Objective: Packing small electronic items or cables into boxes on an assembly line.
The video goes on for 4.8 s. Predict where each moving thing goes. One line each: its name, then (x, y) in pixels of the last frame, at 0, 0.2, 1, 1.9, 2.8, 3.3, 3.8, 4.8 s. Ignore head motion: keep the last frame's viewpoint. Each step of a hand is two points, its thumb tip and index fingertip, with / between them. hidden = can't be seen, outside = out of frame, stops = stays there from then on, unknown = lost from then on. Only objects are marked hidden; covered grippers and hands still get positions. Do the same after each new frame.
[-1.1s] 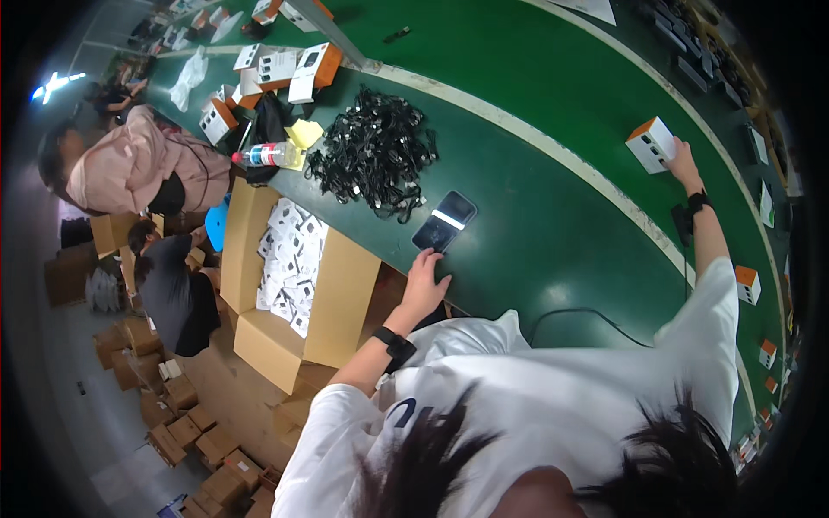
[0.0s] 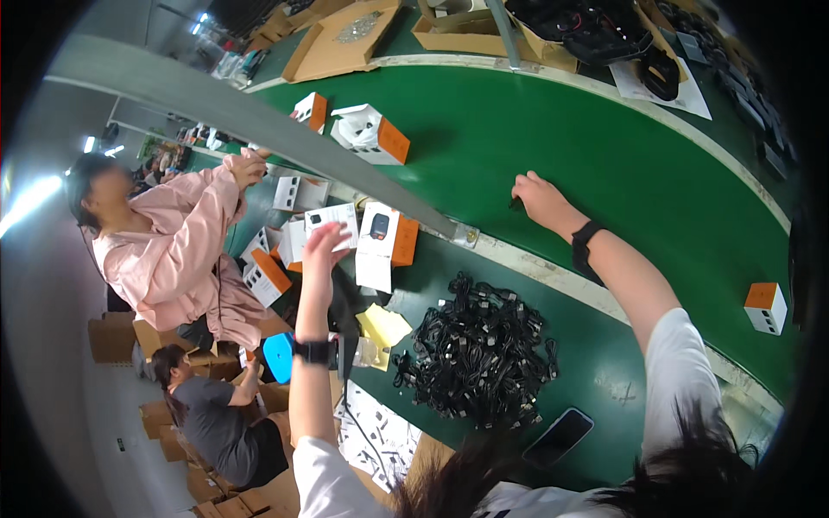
white and orange product box: (373, 136) (373, 136) (338, 142) (612, 501) (620, 490) (620, 487) (622, 493) (617, 495)
coiled black cable: (516, 202) (521, 215) (667, 348) outside outside outside hidden hidden
left hand: (335, 232)/(342, 226) (349, 167)/(350, 171) (315, 166)/(321, 174) (586, 469)/(579, 468) (596, 486)/(595, 477) (608, 480)/(605, 478) (612, 470)/(620, 465) (599, 467)/(599, 459)
right hand: (528, 199)/(520, 199) (539, 228)/(531, 224) (662, 341)/(661, 334) (611, 510)/(615, 503) (624, 481)/(632, 471) (617, 478)/(621, 474) (624, 485)/(625, 476) (618, 476)/(626, 465)

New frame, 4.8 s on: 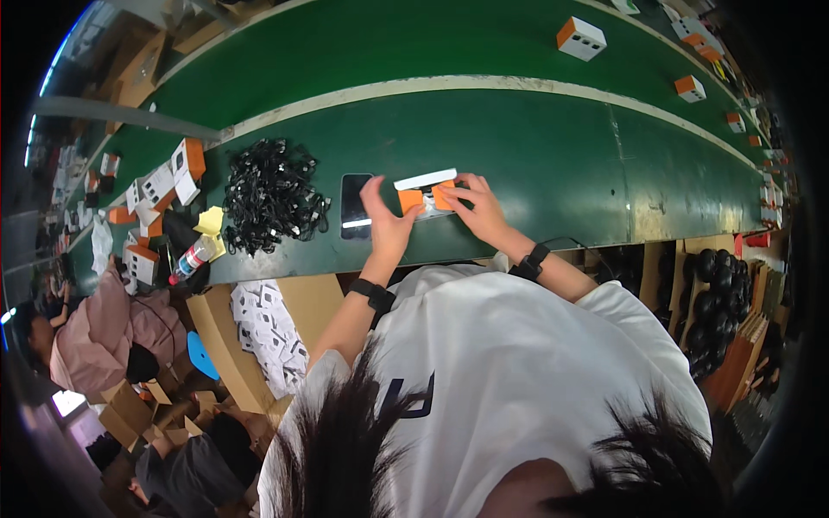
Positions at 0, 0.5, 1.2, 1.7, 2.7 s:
white and orange product box: (426, 196) (438, 211) (434, 210) (434, 208) (487, 23)
left hand: (405, 198)/(387, 185) (429, 227)/(429, 194) (431, 232)/(434, 205) (432, 237)/(434, 207) (432, 407)/(438, 407)
right hand: (450, 206)/(445, 191) (465, 217)/(451, 200) (455, 223)/(444, 211) (451, 226)/(436, 198) (508, 24)/(495, 9)

